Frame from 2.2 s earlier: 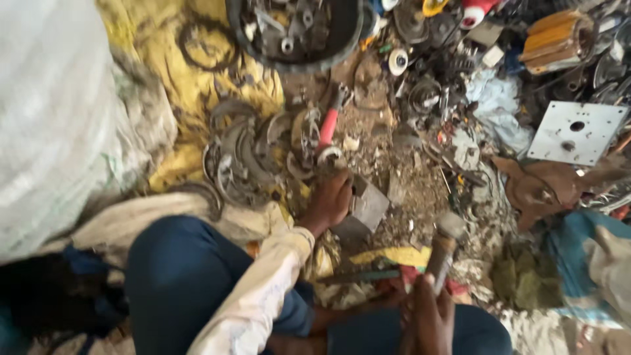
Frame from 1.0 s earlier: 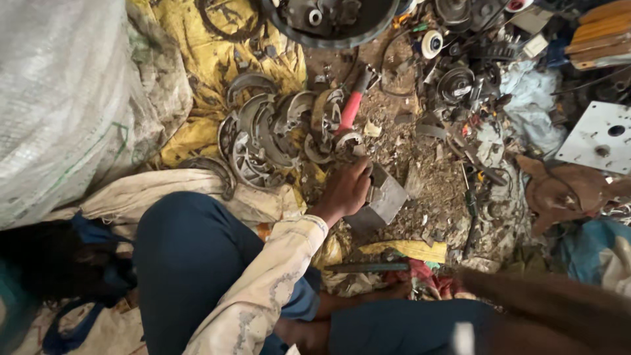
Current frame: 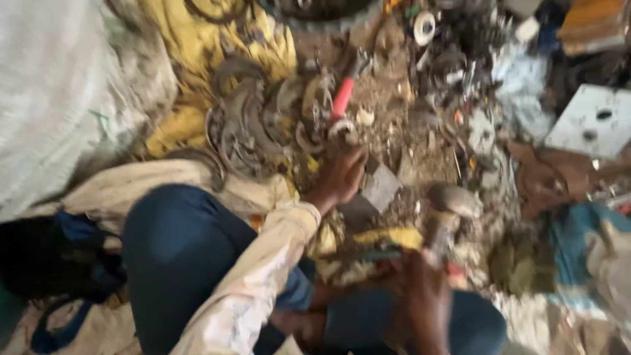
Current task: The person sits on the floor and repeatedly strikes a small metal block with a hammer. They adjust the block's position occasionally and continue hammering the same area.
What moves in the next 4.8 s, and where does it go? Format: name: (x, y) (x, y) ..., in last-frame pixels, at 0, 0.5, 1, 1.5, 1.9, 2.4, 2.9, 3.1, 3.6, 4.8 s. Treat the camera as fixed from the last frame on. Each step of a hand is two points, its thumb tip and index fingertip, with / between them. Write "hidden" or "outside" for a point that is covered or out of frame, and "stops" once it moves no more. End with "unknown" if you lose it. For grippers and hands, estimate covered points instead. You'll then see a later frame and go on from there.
wooden-handled hammer: (439, 242) (384, 228) (560, 292) (469, 260) (578, 299) (412, 250) (555, 286) (386, 234) (570, 291) (536, 244)
left hand: (365, 161)/(366, 155) (366, 157)/(365, 150) (369, 156)/(367, 145) (367, 155)/(365, 141) (365, 154)/(363, 142) (367, 155)/(366, 143) (366, 157)/(367, 146) (368, 160)/(368, 147) (369, 158)/(367, 144) (362, 156)/(361, 148)
right hand: (429, 258)/(410, 264) (400, 241)/(384, 248) (572, 269)/(531, 250) (449, 276)/(437, 267) (536, 273)/(516, 260) (405, 260)/(398, 268) (471, 237)/(448, 246) (390, 252)/(378, 263) (487, 243)/(459, 244) (481, 270)/(455, 266)

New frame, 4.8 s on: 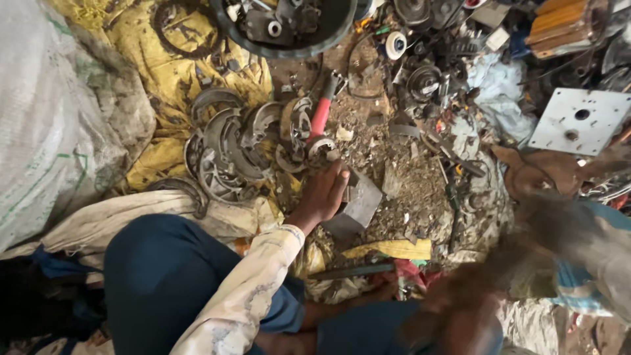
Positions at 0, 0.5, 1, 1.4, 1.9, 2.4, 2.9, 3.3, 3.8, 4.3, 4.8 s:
wooden-handled hammer: (527, 247) (387, 255) (377, 270) (581, 290) (438, 248) (428, 242) (372, 258) (360, 256) (356, 259) (360, 255) (385, 263)
curved metal brake shoe: (341, 183) (341, 181) (345, 181) (342, 181) (343, 184) (342, 184) (335, 178) (329, 176) (329, 185) (335, 187) (337, 187)
left hand: (347, 171)/(346, 162) (351, 163)/(350, 165) (351, 168)/(351, 169) (349, 168)/(345, 156) (347, 170)/(347, 167) (346, 173)/(345, 166) (346, 179)/(335, 190) (333, 173)/(327, 183) (337, 163)/(338, 153) (342, 179)/(345, 163) (344, 182)/(347, 169)
right hand: (476, 276)/(450, 274) (396, 261)/(382, 268) (447, 261)/(436, 260) (542, 264)/(515, 257) (425, 260)/(413, 269) (405, 247)/(392, 259) (368, 264)/(363, 281) (350, 269)/(348, 272) (347, 257)/(345, 264) (350, 265)/(350, 260) (377, 276)/(377, 260)

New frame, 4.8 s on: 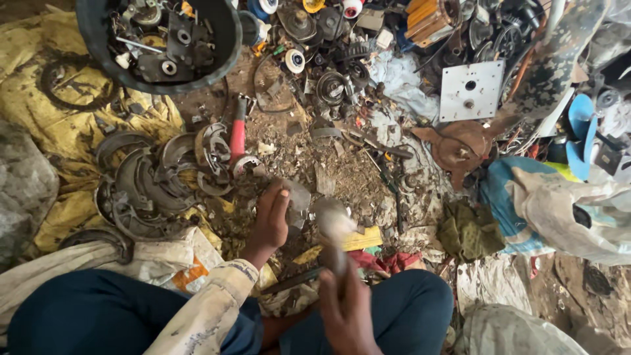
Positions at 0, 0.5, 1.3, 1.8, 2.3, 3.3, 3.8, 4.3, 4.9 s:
wooden-handled hammer: (335, 258) (362, 262) (387, 248) (362, 256) (360, 208) (367, 198) stops
curved metal brake shoe: (279, 200) (284, 204) (288, 204) (285, 203) (261, 194) (272, 269) hidden hidden hidden
dark brake lining strip: hidden hidden hidden hidden hidden (300, 276) (524, 228) hidden hidden
left hand: (284, 194)/(284, 181) (289, 197)/(298, 198) (298, 195)/(302, 188) (294, 198)/(299, 193) (252, 175)/(263, 192) (275, 232)/(291, 212) unknown
right hand: (328, 273)/(328, 259) (345, 272)/(344, 262) (379, 265)/(373, 267) (359, 269)/(353, 267) (353, 215)/(362, 207) (296, 289)/(301, 275) (546, 234)/(529, 228) (318, 222)/(314, 212) (294, 234)/(296, 220)

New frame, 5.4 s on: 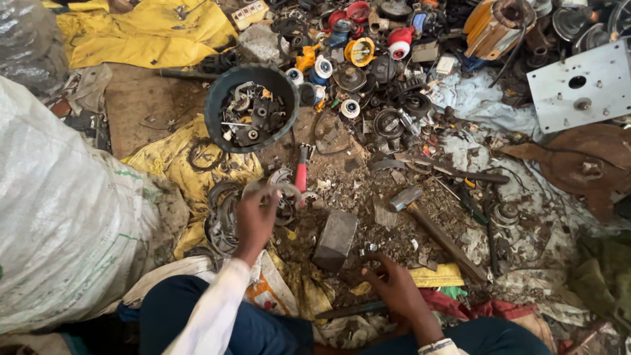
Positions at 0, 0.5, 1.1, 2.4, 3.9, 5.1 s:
worn curved brake shoe with lining: (271, 191) (320, 277) (327, 286) (329, 289) (325, 226) (322, 219)
long curved steel blade: (456, 173) (456, 173) (456, 173) (456, 173) (447, 187) (419, 261)
left hand: (279, 192)/(277, 187) (320, 285)/(319, 265) (321, 296)/(318, 277) (326, 290)/(326, 291) (326, 237)/(331, 246) (330, 218)/(330, 239)
right hand: (364, 274)/(370, 257) (346, 295)/(337, 275) (346, 299)/(349, 283) (334, 299)/(337, 273) (471, 206)/(481, 197) (389, 307)/(388, 301)

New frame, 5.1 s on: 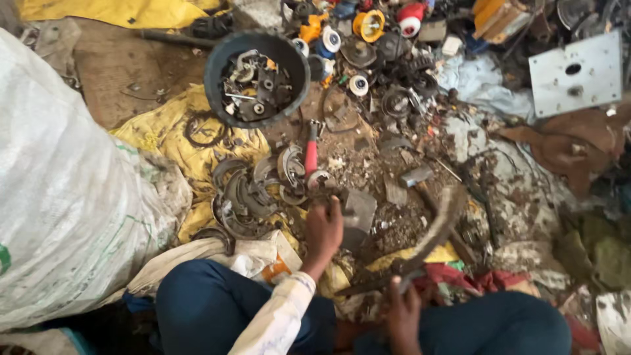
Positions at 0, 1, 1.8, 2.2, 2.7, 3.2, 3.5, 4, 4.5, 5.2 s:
worn curved brake shoe with lining: (327, 198) (333, 196) (331, 200) (330, 199) (332, 200) (332, 201) (333, 187) (323, 191) (327, 190) (322, 193)
long curved steel blade: (432, 237) (366, 231) (443, 222) (387, 236) (362, 233) (364, 226) (384, 233) (362, 233) (368, 236) (418, 228)
left hand: (336, 197)/(334, 218) (344, 196)/(340, 219) (341, 204)/(338, 223) (345, 204)/(343, 224) (341, 201)/(339, 210) (335, 196)/(339, 214) (344, 179)/(342, 212) (331, 184)/(331, 215) (340, 187)/(332, 214) (330, 190)/(325, 218)
right hand: (393, 281)/(391, 276) (365, 279)/(357, 287) (417, 288)/(405, 296) (385, 288)/(377, 300) (371, 281)/(368, 298) (377, 273)/(373, 289) (388, 281)/(378, 296) (364, 285)/(356, 302) (364, 291)/(357, 307) (372, 284)/(360, 291)

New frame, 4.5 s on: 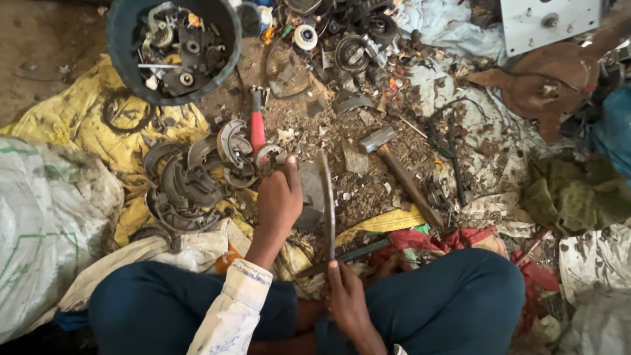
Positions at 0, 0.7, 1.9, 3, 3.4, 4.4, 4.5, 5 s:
long curved steel blade: (329, 212) (375, 200) (350, 191) (360, 184) (339, 198) (369, 182) (384, 178) (324, 205)
left hand: (296, 161)/(293, 190) (285, 165)/(286, 194) (285, 169)/(290, 192) (299, 181)/(301, 187) (298, 183)/(299, 184) (302, 188)/(299, 187) (303, 187)/(300, 184) (294, 182)/(296, 181)
right hand: (334, 264)/(328, 280) (339, 258)/(329, 265) (345, 245)/(338, 259) (364, 250)/(356, 265) (346, 250)/(342, 264) (364, 243)/(359, 264) (365, 246)/(357, 262) (334, 252)/(335, 268)

